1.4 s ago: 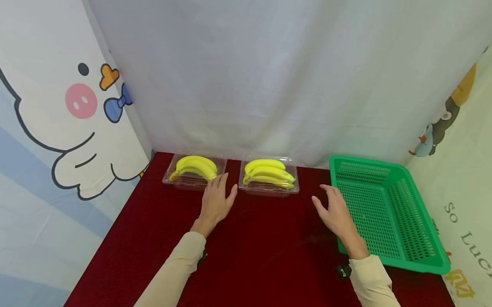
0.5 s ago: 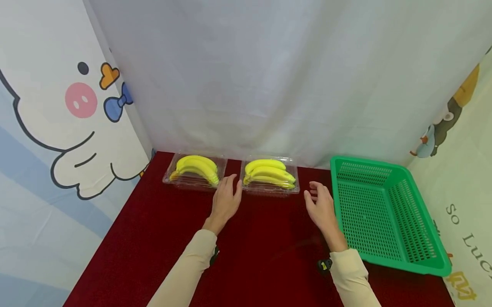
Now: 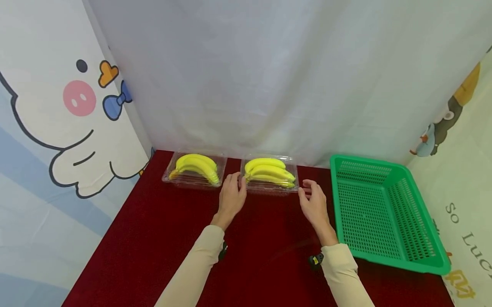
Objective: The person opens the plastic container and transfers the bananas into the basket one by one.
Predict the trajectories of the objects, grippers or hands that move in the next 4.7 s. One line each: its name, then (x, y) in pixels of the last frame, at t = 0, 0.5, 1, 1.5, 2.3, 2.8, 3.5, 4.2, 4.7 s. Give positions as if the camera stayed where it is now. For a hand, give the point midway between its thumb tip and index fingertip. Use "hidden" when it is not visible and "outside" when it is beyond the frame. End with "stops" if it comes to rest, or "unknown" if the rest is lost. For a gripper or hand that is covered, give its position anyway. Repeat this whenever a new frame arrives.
left hand: (241, 174) (239, 174) (238, 177) (239, 180) (239, 181) stops

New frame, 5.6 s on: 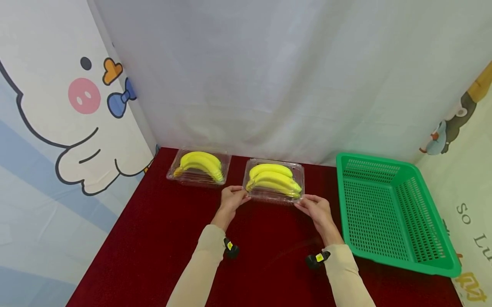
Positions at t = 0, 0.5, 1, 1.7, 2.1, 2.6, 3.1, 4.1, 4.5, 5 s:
clear plastic clamshell container: (274, 181) (275, 184) (275, 188) (276, 193) (276, 197) (276, 201) (277, 206) (277, 217) (277, 220) (277, 226)
bunch of yellow bananas: (274, 177) (274, 181) (274, 183) (275, 189) (274, 193) (275, 196) (274, 201) (275, 211) (275, 214) (276, 220)
left hand: (242, 188) (242, 190) (241, 194) (242, 200) (242, 203) (241, 208) (241, 213) (240, 223) (240, 227) (240, 233)
right hand: (295, 195) (296, 199) (297, 203) (299, 209) (300, 211) (301, 216) (301, 221) (302, 234) (303, 238) (304, 243)

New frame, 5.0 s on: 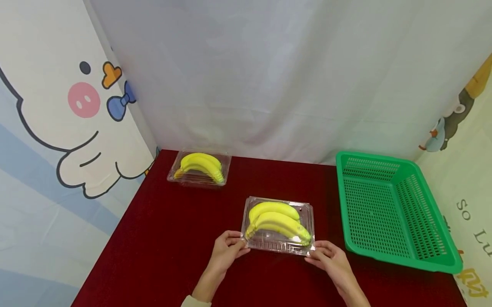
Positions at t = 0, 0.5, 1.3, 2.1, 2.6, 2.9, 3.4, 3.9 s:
clear plastic clamshell container: (278, 226) (279, 231) (279, 237) stops
bunch of yellow bananas: (277, 220) (277, 224) (278, 231) stops
left hand: (241, 234) (241, 239) (241, 245) stops
right hand: (305, 242) (307, 247) (306, 255) stops

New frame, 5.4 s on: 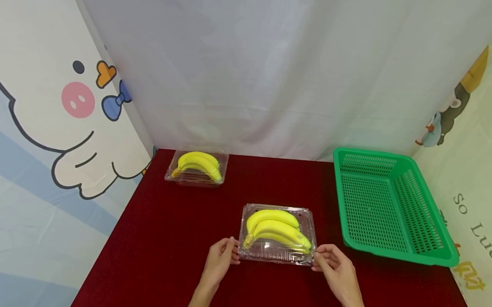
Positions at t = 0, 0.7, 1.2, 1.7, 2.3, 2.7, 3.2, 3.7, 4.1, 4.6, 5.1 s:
right hand: (308, 246) (307, 240) (307, 238) (307, 231) (309, 218) (310, 209) (310, 199) (309, 191) (309, 185) (311, 181) (308, 179)

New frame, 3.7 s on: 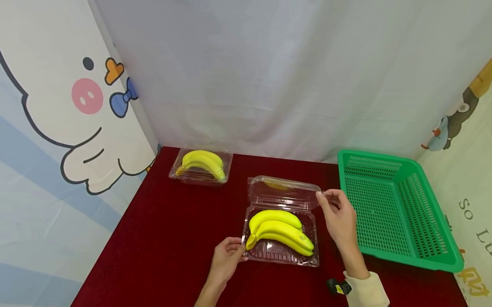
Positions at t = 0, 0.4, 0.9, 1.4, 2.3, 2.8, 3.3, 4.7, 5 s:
right hand: (313, 192) (313, 186) (315, 182) (312, 181) (307, 186) (306, 189) (305, 194) (294, 197) (289, 198)

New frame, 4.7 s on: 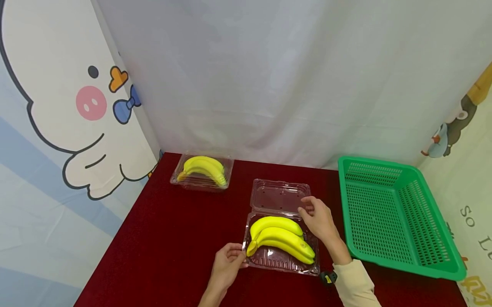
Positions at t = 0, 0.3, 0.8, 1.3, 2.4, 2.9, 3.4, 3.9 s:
right hand: (294, 202) (290, 204) (283, 207) (277, 211) (259, 230) (254, 237) (251, 242) (248, 244)

